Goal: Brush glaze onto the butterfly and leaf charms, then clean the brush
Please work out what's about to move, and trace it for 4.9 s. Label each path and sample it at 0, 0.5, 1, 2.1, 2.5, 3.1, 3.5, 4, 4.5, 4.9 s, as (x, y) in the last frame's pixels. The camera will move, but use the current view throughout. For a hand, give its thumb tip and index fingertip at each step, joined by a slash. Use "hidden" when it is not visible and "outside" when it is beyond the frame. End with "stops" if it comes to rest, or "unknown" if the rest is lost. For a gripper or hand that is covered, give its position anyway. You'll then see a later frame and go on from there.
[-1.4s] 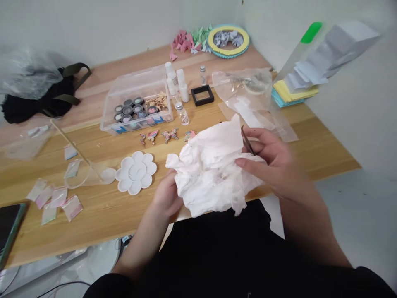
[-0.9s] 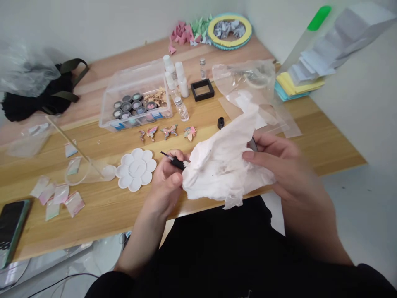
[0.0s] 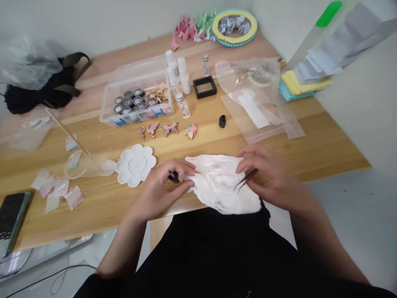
white crumpled wipe: (220, 184) (215, 179) (210, 178) (213, 167) (214, 180) (252, 152) (229, 160) (204, 164) (236, 152) (238, 155)
black bottle cap with brush: (174, 176) (184, 193) (184, 190) (120, 177) (137, 175) (150, 154) (137, 163) (137, 166) (165, 158) (187, 152)
curved dark metal tweezers: (247, 178) (247, 183) (231, 181) (225, 176) (231, 185) (267, 158) (240, 168) (213, 175) (245, 160) (251, 168)
left hand: (193, 181)/(183, 181) (194, 190)/(189, 197) (193, 187)/(190, 190) (146, 175)/(127, 174) (157, 177)/(145, 175) (169, 160)/(158, 160) (156, 162)/(145, 170) (156, 162)/(147, 171) unknown
right hand: (246, 174)/(239, 173) (230, 179)/(228, 163) (220, 181)/(218, 160) (220, 165)/(207, 159) (222, 174)/(206, 179) (258, 148)/(246, 143) (236, 156)/(220, 152) (214, 163)/(200, 159) (236, 154)/(225, 150) (251, 159)/(236, 136)

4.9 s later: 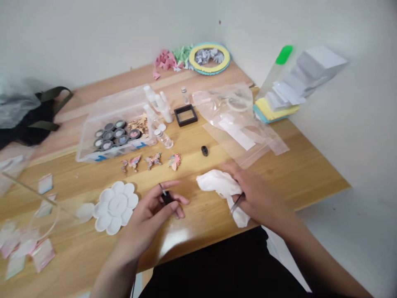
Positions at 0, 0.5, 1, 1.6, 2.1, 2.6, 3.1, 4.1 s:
white crumpled wipe: (223, 187) (206, 188) (203, 203) (199, 200) (200, 191) (204, 186) (197, 186) (206, 185)
black bottle cap with brush: (166, 197) (172, 195) (180, 187) (148, 184) (162, 189) (175, 185) (144, 190) (137, 187)
curved dark metal tweezers: (238, 202) (211, 193) (208, 203) (217, 211) (208, 191) (204, 186) (219, 201) (200, 173)
left hand: (181, 200)/(181, 184) (188, 204)/(184, 176) (193, 191)/(186, 170) (163, 186)/(153, 163) (176, 191)/(164, 172) (184, 185)/(171, 163) (158, 187)/(141, 171) (150, 186)/(143, 162)
right hand: (237, 190)/(220, 166) (210, 191)/(205, 168) (204, 205)/(198, 193) (207, 214)/(198, 187) (195, 196)/(194, 187) (198, 187)/(200, 186) (209, 199)/(202, 194) (194, 182)/(188, 173)

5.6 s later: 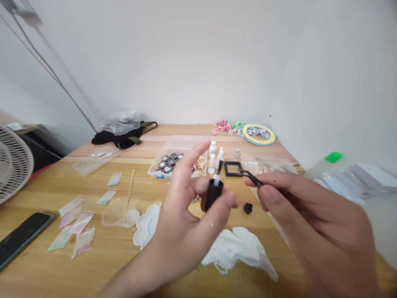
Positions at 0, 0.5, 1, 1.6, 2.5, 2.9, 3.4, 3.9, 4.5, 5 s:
black bottle cap with brush: (213, 192) (215, 237) (237, 255) (234, 248) (232, 242) (238, 258) (238, 260) (235, 255) (220, 223) (231, 203)
curved dark metal tweezers: (259, 184) (284, 267) (268, 265) (271, 266) (260, 259) (260, 262) (262, 265) (286, 272) (276, 254) (316, 202)
left hand: (233, 192)/(210, 142) (225, 243)/(216, 208) (244, 267)/(249, 225) (241, 261)/(245, 221) (241, 254)/(243, 217) (242, 272)/(253, 229) (243, 272)/(253, 232) (243, 269)/(248, 227) (234, 227)/(224, 209) (250, 207)/(227, 161)
right hand: (262, 189)/(253, 192) (276, 266)/(267, 260) (263, 263)/(258, 261) (268, 267)/(263, 265) (267, 263)/(265, 271) (270, 262)/(264, 266) (271, 269)/(265, 268) (277, 267)/(270, 267) (268, 252)/(263, 256) (305, 207)/(289, 200)

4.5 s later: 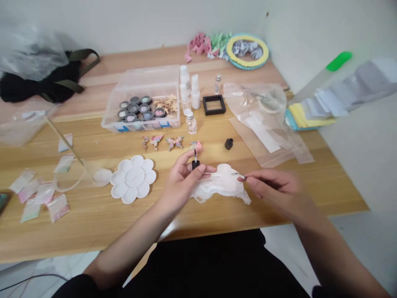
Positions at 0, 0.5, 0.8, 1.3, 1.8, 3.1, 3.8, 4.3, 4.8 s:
black bottle cap with brush: (195, 164) (181, 128) hidden hidden hidden hidden hidden hidden hidden
left hand: (209, 164)/(202, 149) (214, 125)/(163, 36) unknown

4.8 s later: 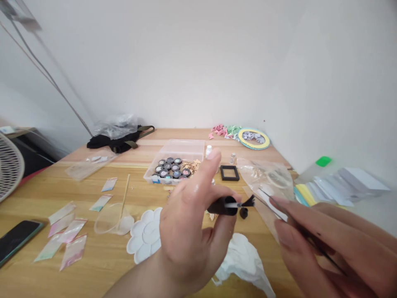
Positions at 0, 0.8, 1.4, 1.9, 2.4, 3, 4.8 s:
black bottle cap with brush: (224, 205) (223, 204) (230, 211) (231, 212) (232, 213) (234, 214) (234, 210)
curved dark metal tweezers: (298, 228) (293, 234) (289, 239) (287, 236) (285, 232) (281, 227) (297, 228)
left hand: (228, 199)/(232, 145) (229, 198)/(227, 148) (236, 204)/(245, 154) (232, 204)/(248, 152) (233, 205)/(239, 152) (233, 208)/(244, 155) (245, 211)/(238, 155)

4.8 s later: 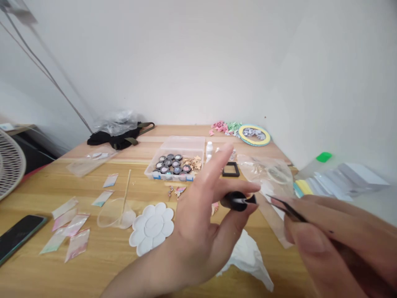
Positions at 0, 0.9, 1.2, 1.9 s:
black bottle cap with brush: (236, 200) (241, 206) (243, 211) (245, 213)
curved dark metal tweezers: (298, 217) (296, 231) (297, 234) (299, 235)
left hand: (246, 202)/(241, 145) (245, 208)/(246, 147) (245, 215)/(247, 154) (250, 218)/(244, 149)
right hand: (299, 230)/(268, 210) (276, 250)/(252, 206) (282, 249)/(257, 209) (284, 251)/(252, 226)

